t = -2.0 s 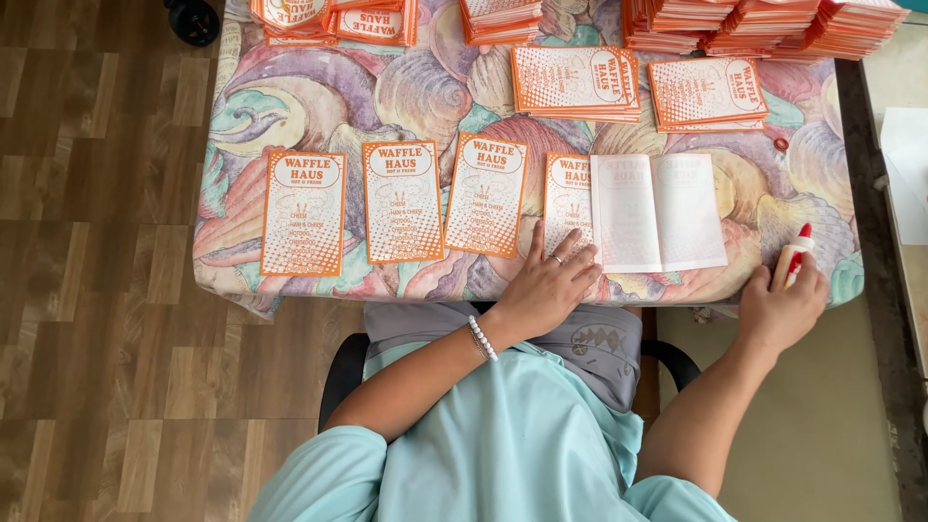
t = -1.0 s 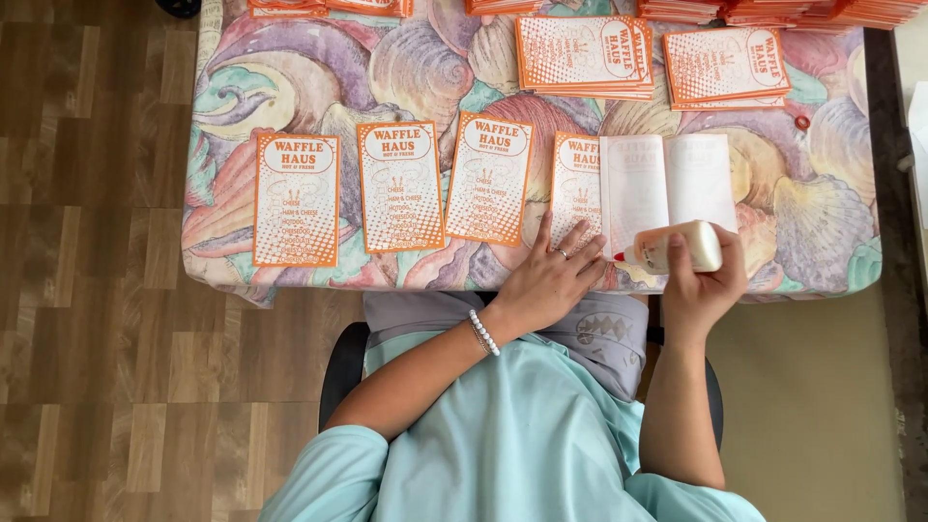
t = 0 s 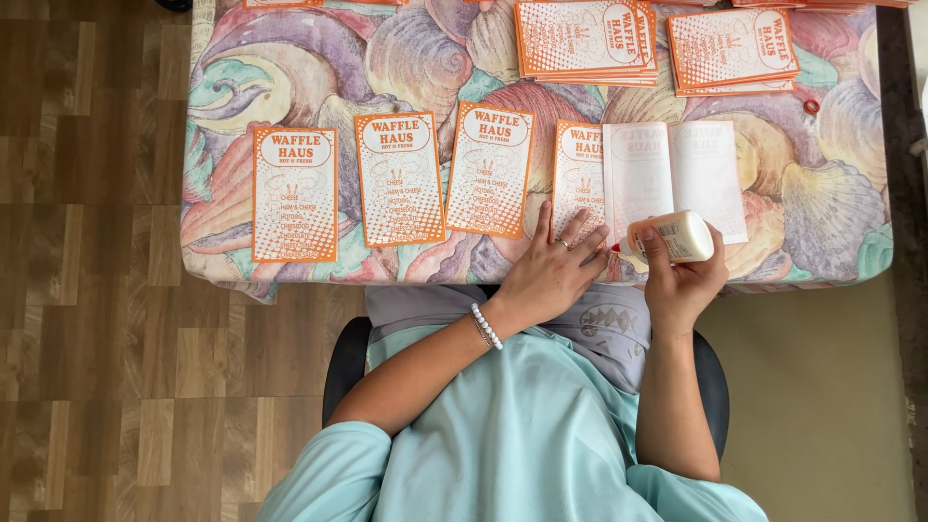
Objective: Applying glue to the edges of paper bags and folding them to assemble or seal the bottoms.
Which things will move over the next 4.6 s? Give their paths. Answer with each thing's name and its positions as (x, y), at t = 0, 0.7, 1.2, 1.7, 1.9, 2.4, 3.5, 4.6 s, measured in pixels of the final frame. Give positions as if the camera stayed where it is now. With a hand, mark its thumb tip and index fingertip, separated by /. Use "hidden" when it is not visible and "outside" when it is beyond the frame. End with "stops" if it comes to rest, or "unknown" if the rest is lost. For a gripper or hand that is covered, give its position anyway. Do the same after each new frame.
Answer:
white glue bottle with red tip: (667, 239) (694, 237) (731, 238) (770, 237) (785, 235) (820, 234) (662, 213) (654, 133)
right hand: (648, 232)/(682, 222) (674, 227)/(711, 220) (717, 224)/(747, 225) (760, 219)/(788, 229) (778, 216)/(803, 235) (815, 215)/(844, 230) (640, 207)/(672, 194) (635, 125)/(664, 114)

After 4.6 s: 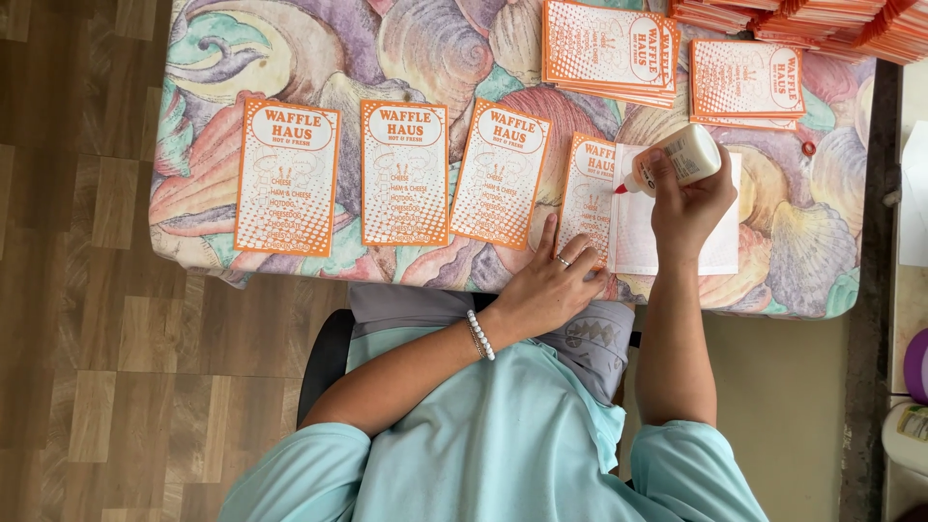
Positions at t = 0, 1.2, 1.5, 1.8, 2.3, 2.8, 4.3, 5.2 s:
white glue bottle with red tip: (673, 161) (853, 240) (835, 304) (816, 292) (822, 307) stops
orange and white Waffle Haus paper bag: (676, 213) (676, 213) (680, 218) (669, 224) (723, 209) (635, 288) (635, 300) (610, 294)
left hand: (593, 288)/(604, 272) (606, 278)/(593, 291) (672, 153)/(715, 141) (677, 168)/(726, 130) (683, 168)/(750, 132) (602, 201)/(638, 198) (616, 272)/(613, 264) (582, 266)/(590, 270)
right hand: (654, 149)/(684, 142) (875, 246)/(870, 231) (845, 299)/(845, 305) (811, 290)/(816, 313) (856, 335)/(879, 365) (746, 228)/(752, 169) (666, 294)/(798, 237) (608, 282)/(644, 247)

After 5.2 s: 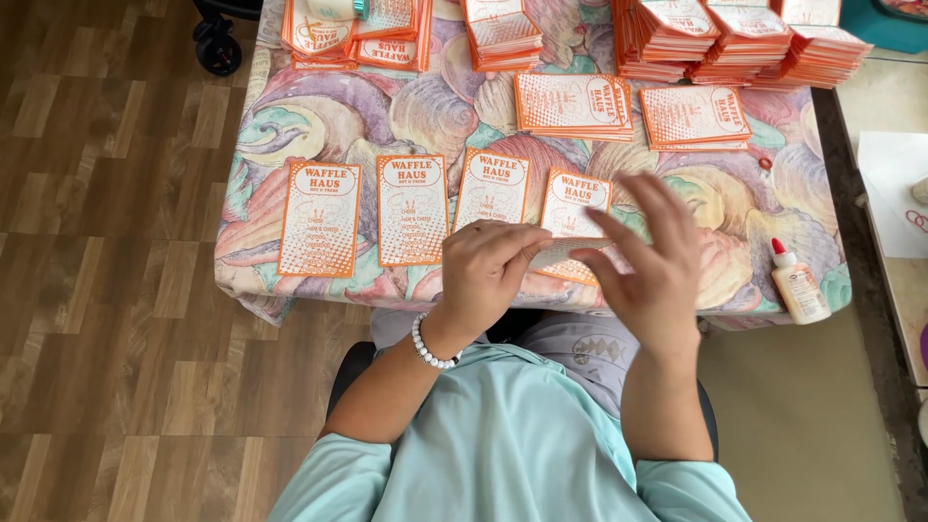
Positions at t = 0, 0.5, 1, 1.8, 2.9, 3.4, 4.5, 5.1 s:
orange and white Waffle Haus paper bag: (571, 258) (544, 264) (557, 270) (558, 257) (611, 267) (606, 268) (593, 271) (544, 240)
left hand: (543, 235)/(549, 236) (515, 230)/(512, 231) (522, 242)/(519, 243) (487, 218)/(490, 214) (539, 228)/(540, 225) (533, 226)/(533, 227) (529, 230)/(527, 227) (517, 220)/(516, 219)
right hand: (566, 246)/(586, 211) (618, 239)/(622, 234) (600, 247)/(663, 188) (590, 266)/(608, 222) (687, 243)/(741, 207) (681, 248)/(739, 208) (666, 233)/(700, 204) (566, 228)/(575, 233)

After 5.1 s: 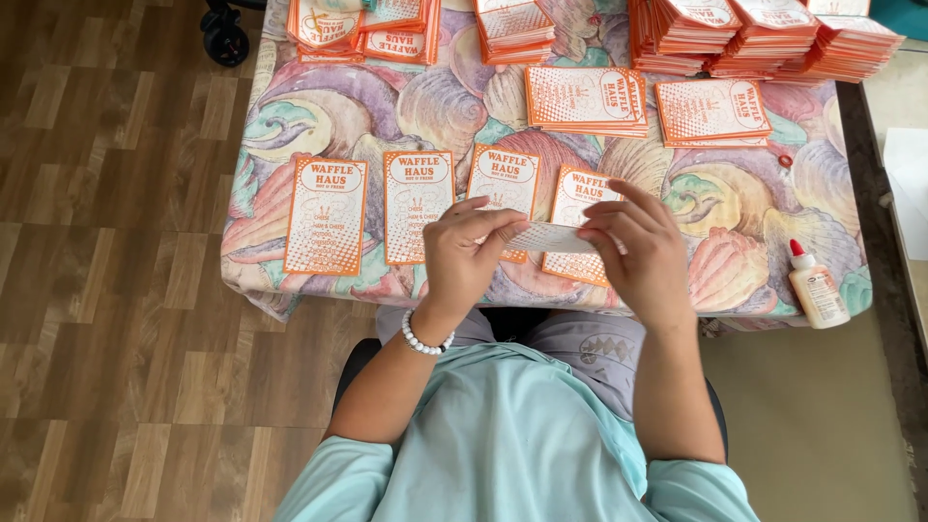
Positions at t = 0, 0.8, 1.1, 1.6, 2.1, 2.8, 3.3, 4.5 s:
orange and white Waffle Haus paper bag: (554, 238) (546, 232) (539, 222) (662, 229) (711, 209) stops
orange and white Waffle Haus paper bag: (581, 218) (581, 218) (581, 218) (581, 218) (592, 218) (618, 219) (638, 213) (608, 206)
left hand: (526, 218)/(526, 217) (497, 200)/(497, 198) (475, 191)/(477, 188) (585, 241)/(583, 238) (585, 273)/(579, 272) (616, 259)/(611, 254) (600, 240)/(590, 245) (532, 273)/(549, 263)
right hand: (577, 226)/(586, 230) (603, 213)/(655, 159) (686, 210)/(743, 177) (636, 255)/(646, 234) (672, 233)/(715, 209) (646, 256)/(667, 235) (656, 269)/(685, 241) (800, 295)/(828, 280)

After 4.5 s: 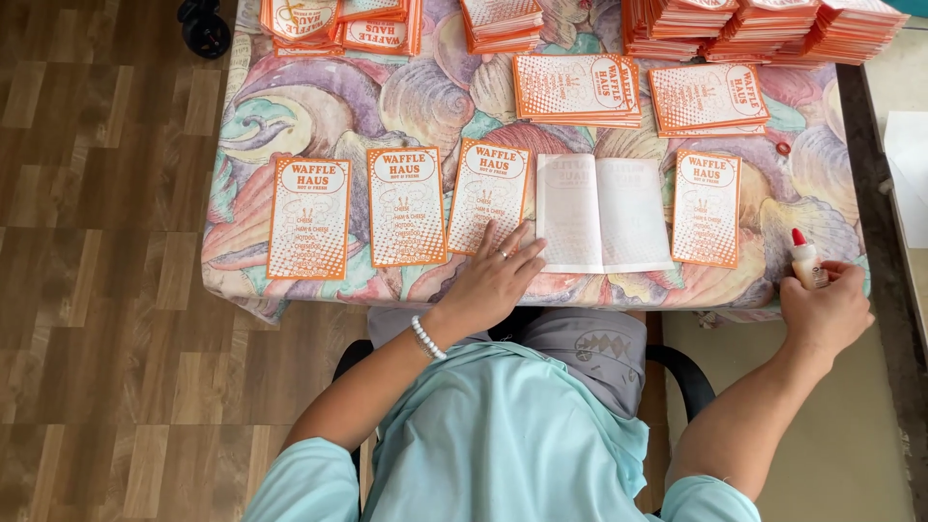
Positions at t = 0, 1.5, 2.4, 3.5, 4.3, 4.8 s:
white glue bottle with red tip: (808, 270) (620, 258) (600, 255) (679, 242) (734, 234) (760, 236)
left hand: (525, 275)/(542, 263) (542, 301)/(552, 271) stops
right hand: (798, 287)/(826, 272) (600, 261)/(628, 243) (582, 255)/(608, 240) (671, 230)/(682, 241) (730, 217)/(740, 236) (761, 217)/(768, 234)

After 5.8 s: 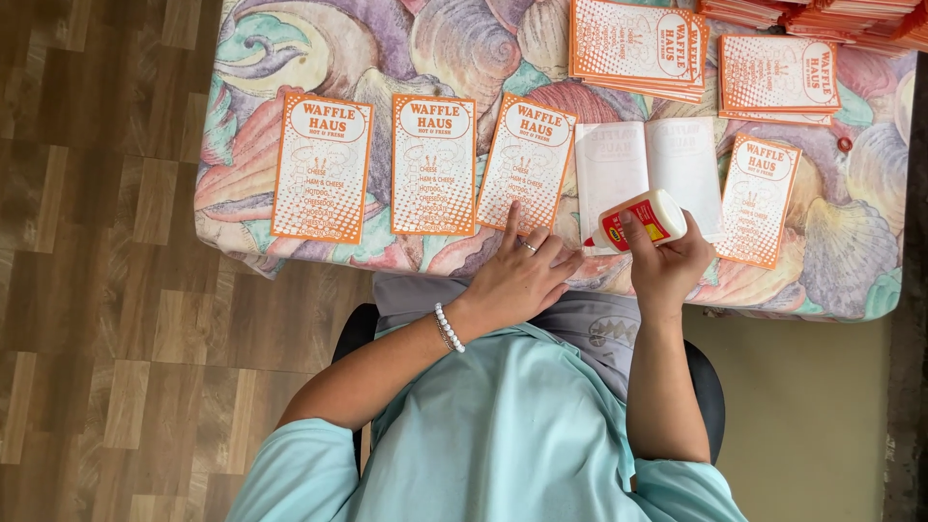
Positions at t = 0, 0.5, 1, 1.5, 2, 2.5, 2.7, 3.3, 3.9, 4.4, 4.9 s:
white glue bottle with red tip: (639, 222) (630, 180) (630, 133) (624, 82) (845, 139) (847, 301) (832, 284) (908, 305) stops
orange and white Waffle Haus paper bag: (647, 180) (647, 180) (647, 180) (647, 180) (647, 180) (626, 192) (619, 202) (688, 251) (599, 250) (632, 285) (627, 281)
left hand: (566, 284)/(580, 255) (567, 284)/(579, 255) (568, 284)/(580, 254) (567, 284)/(579, 252) (581, 287)/(569, 269) (612, 145)/(671, 96) (621, 141)/(674, 101) (651, 183)/(736, 153) (564, 221)/(590, 164) (638, 237)/(632, 233) (632, 243)/(630, 232)
right hand: (627, 217)/(653, 207) (619, 174)/(646, 162) (623, 126)/(649, 116) (619, 74)/(643, 67) (867, 124)/outside (871, 312)/(884, 323) (852, 287)/(862, 307) (838, 246)/(823, 198) (654, 252)/(785, 163) (690, 280)/(811, 213) (678, 265)/(776, 216)

